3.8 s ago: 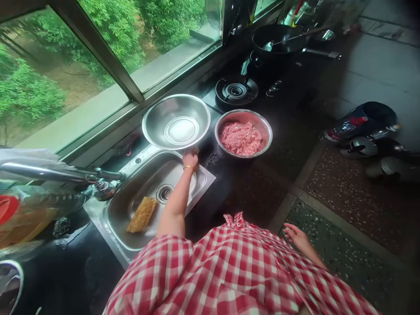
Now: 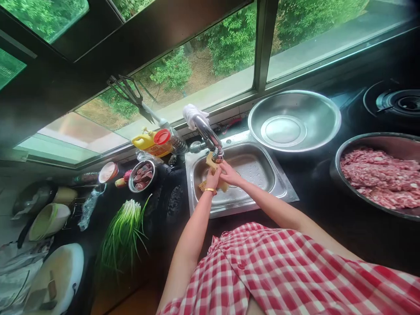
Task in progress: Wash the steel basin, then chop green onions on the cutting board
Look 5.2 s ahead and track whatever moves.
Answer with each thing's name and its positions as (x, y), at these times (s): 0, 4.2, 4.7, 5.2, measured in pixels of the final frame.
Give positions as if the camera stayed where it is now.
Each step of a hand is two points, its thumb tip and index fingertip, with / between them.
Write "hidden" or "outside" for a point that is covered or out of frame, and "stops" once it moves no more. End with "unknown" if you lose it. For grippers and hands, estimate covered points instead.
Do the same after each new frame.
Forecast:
large steel basin: (293, 122) (236, 176) (234, 170) (230, 178)
yellow dishcloth: (215, 170) (226, 172) (267, 174) (243, 155)
left hand: (220, 167)/(217, 165) (224, 174)/(224, 172) (264, 189)/(268, 184) (239, 163)/(238, 155)
right hand: (216, 173)/(212, 162) (260, 197)/(257, 193) (260, 191)/(256, 186) (257, 197)/(254, 195)

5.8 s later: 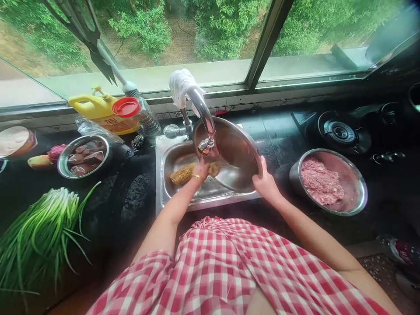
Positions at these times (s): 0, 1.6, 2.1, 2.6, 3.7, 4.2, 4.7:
large steel basin: (228, 155) (208, 173) (223, 172) (226, 158) (253, 126) (241, 128) (244, 134)
yellow dishcloth: (213, 169) (231, 159) (234, 168) (238, 178) (204, 166) (206, 169) (205, 172)
left hand: (208, 170)/(208, 168) (229, 159)/(229, 150) unknown
right hand: (256, 177)/(261, 156) (233, 196)/(230, 193) (243, 194)/(240, 187) (242, 182)/(239, 172) (280, 157)/(288, 138) (263, 149)/(257, 136) (260, 162)/(255, 147)

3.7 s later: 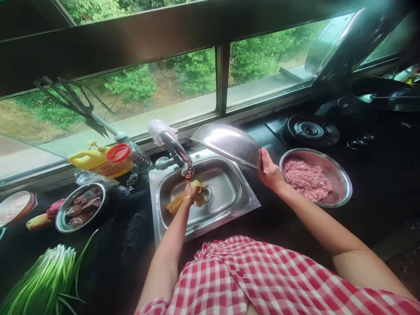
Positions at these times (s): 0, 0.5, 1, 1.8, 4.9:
left hand: (197, 187)/(195, 185) (200, 189)/(198, 188) (201, 196)/(200, 193) (218, 184)/(225, 174) (195, 183)/(194, 184)
right hand: (259, 166)/(259, 149) (246, 162)/(238, 152) (249, 174)/(241, 161) (239, 173)/(231, 162) (198, 188)/(198, 191)

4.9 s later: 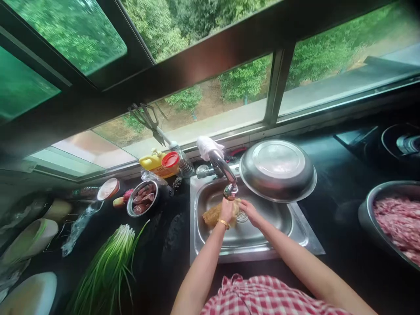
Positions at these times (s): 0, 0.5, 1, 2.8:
left hand: (235, 197)/(233, 196) (250, 204)/(246, 214) (238, 204)/(239, 206) unknown

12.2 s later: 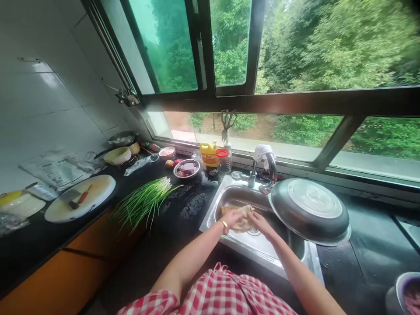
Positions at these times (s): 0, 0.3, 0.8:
yellow dishcloth: (243, 218) (234, 214) (223, 204)
left hand: (243, 212)/(244, 212) (232, 204)/(232, 206) (222, 195)/(225, 189)

